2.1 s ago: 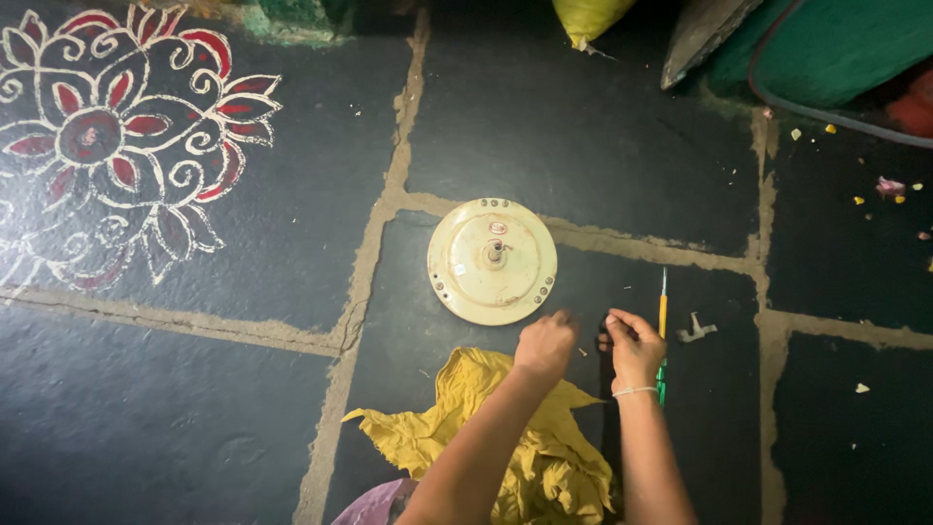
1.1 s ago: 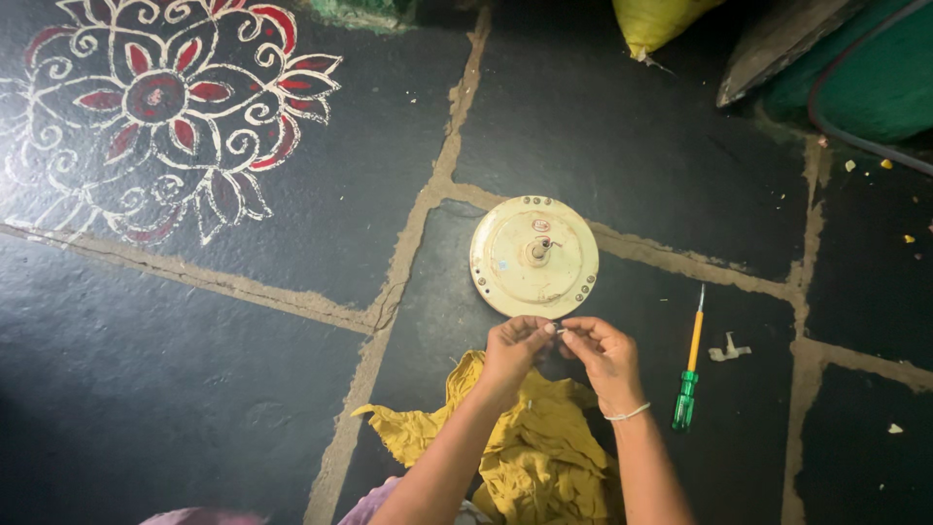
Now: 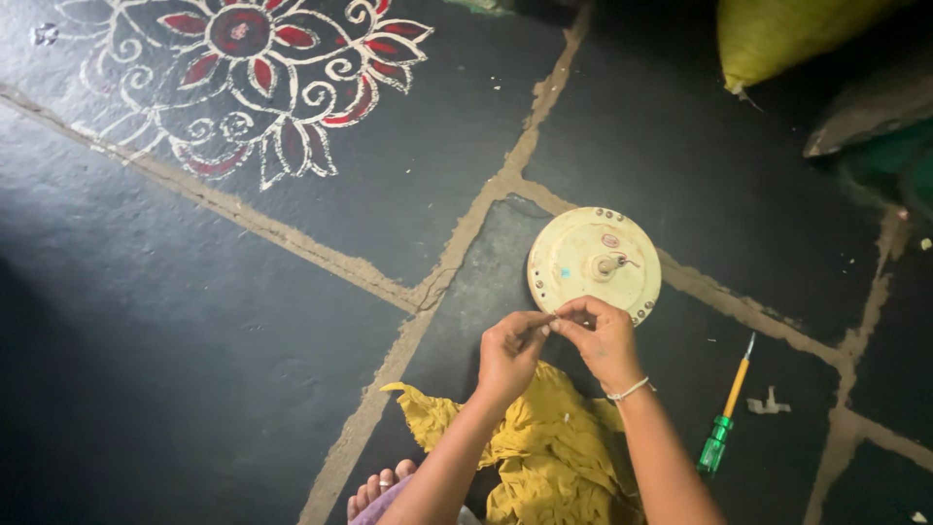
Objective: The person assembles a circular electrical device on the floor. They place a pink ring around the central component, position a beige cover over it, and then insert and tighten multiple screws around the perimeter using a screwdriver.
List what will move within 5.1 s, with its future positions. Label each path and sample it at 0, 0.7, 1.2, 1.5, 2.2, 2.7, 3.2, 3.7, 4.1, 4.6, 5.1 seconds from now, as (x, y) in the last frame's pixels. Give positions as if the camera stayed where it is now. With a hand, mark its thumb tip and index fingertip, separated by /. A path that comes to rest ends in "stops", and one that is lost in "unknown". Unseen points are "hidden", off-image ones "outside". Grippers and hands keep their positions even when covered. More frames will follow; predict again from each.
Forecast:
small metal screw: (554, 318) (551, 310) (548, 304) (547, 300) (550, 300) (543, 295) stops
small metal screw: hidden hidden hidden hidden (661, 387) (647, 370) (634, 355) (622, 340) (592, 339) (579, 332) (572, 335)
left hand: (546, 328)/(549, 318) (534, 324)/(532, 297) (534, 325)/(532, 298) (533, 324)/(533, 298) (533, 325)/(533, 302) (549, 336)/(548, 330) (611, 373)/(620, 366) (601, 337)/(601, 335) (585, 340)/(588, 334) (572, 336)/(574, 329) (565, 338)/(569, 330)
right hand: (556, 323)/(557, 314) (546, 307)/(545, 299) (536, 307)/(548, 298) (535, 305)/(551, 295) (545, 309)/(555, 299) (636, 340)/(649, 346) (662, 391)/(661, 379) (619, 347)/(618, 336) (593, 347)/(593, 338) (582, 344)/(582, 334) (576, 342)/(578, 332)

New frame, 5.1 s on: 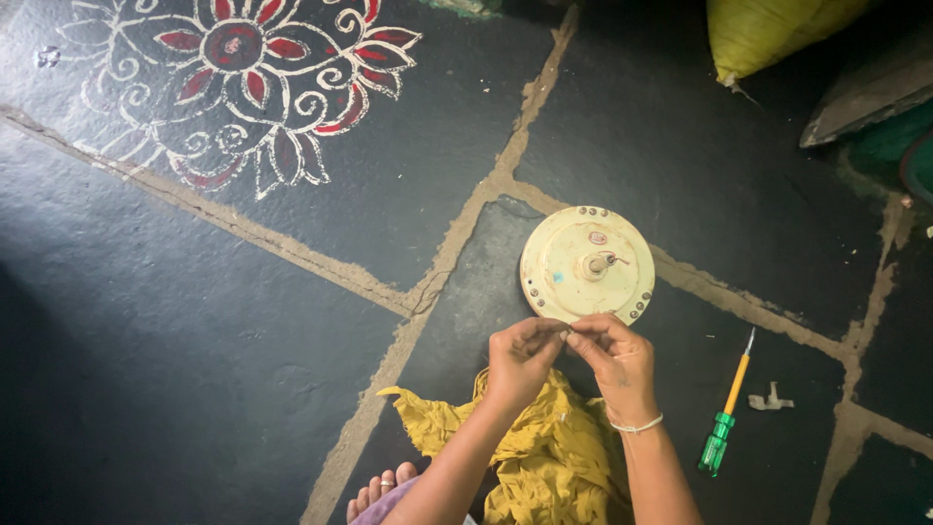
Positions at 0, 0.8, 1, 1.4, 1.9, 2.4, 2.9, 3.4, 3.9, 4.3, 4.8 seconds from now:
small metal screw: (566, 331) (534, 282) (534, 284) (534, 284) (535, 284) (536, 285) (535, 283) (535, 285) (535, 286) (537, 283) hidden
left hand: (560, 335)/(564, 326) (534, 342)/(519, 292) (538, 346)/(526, 291) (540, 349)/(525, 293) (540, 350)/(525, 294) (541, 349)/(526, 297) (540, 350)/(527, 297) (542, 353)/(529, 298) (543, 352)/(527, 300) (539, 342)/(528, 296) (601, 314)/(554, 226)
right hand: (571, 339)/(573, 328) (540, 288)/(537, 282) (538, 287)/(536, 281) (536, 287)/(534, 282) (526, 289)/(539, 286) (524, 291)/(539, 281) (527, 291)/(533, 281) (528, 289)/(541, 290) (526, 291)/(540, 283) (615, 348)/(610, 337) (715, 410)/(684, 386)

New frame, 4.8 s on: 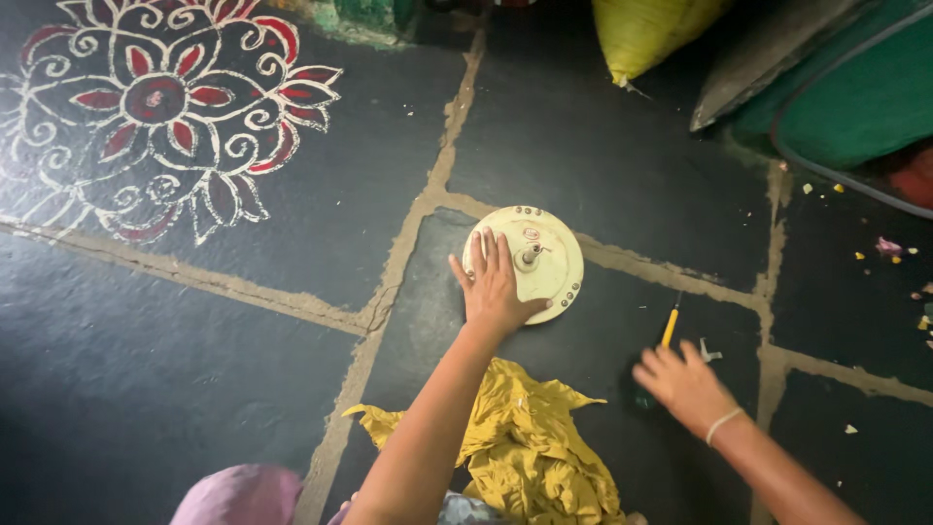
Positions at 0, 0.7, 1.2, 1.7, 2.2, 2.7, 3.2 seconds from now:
screwdriver with green handle and yellow shaft: (663, 344) (674, 223) (666, 281) (676, 275) (668, 280) (657, 280) (650, 279)
left hand: (551, 307)/(497, 232) (556, 323)/(522, 238) (560, 319)/(525, 233) (561, 314)/(517, 235) stops
right hand: (663, 380)/(634, 363) (703, 221)/(768, 180) (685, 275)/(742, 258) (699, 258)/(751, 248) (696, 262)/(724, 252) (681, 262)/(706, 252) (669, 261)/(696, 250)

